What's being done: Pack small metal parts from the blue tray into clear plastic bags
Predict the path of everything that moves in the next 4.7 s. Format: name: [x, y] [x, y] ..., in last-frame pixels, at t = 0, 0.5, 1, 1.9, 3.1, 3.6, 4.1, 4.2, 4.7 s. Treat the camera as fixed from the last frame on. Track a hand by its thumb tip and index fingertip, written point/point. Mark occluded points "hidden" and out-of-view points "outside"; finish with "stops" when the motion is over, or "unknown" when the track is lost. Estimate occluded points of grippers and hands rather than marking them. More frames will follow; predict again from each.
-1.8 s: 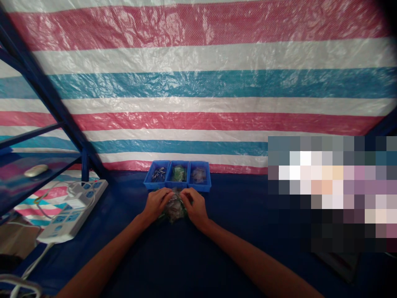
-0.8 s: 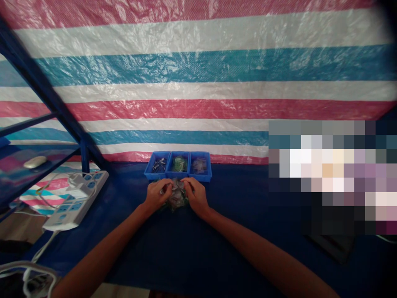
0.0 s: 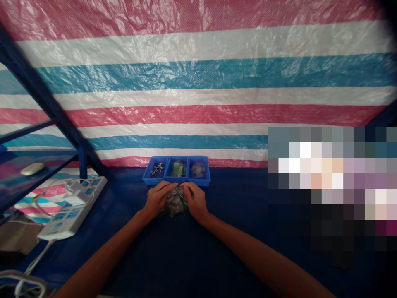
left hand: [170, 191]/[177, 186] [171, 189]/[174, 185] [173, 190]/[173, 185] [171, 191]/[174, 186] [171, 190]/[173, 186] [171, 191]/[173, 186] [171, 191]/[173, 192] stops
right hand: [186, 188]/[180, 188] [187, 188]/[181, 188] [187, 188]/[180, 188] [184, 190]/[179, 189] [178, 194]/[175, 194] stops

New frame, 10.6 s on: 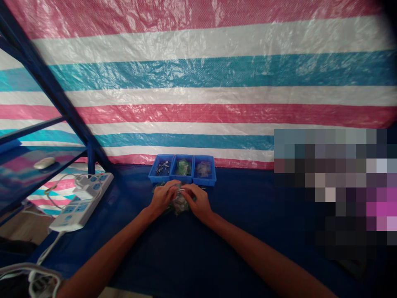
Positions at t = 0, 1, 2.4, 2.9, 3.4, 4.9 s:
left hand: [175, 188]/[179, 183] [162, 169]/[161, 166] [178, 196]/[178, 196] [178, 196]/[178, 196] [177, 192]/[178, 193] [178, 188]/[180, 186]

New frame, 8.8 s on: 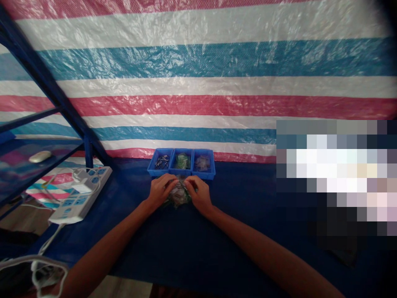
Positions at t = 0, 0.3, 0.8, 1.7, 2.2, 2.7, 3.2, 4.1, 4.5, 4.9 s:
left hand: [177, 182]/[177, 181] [178, 182]/[179, 181] [176, 182]/[179, 180] [176, 181]/[172, 189] [177, 183]/[177, 181] [176, 182]/[177, 182] [175, 182]/[174, 187] [176, 182]/[177, 182] [176, 182]/[177, 182] [175, 183]/[176, 186]

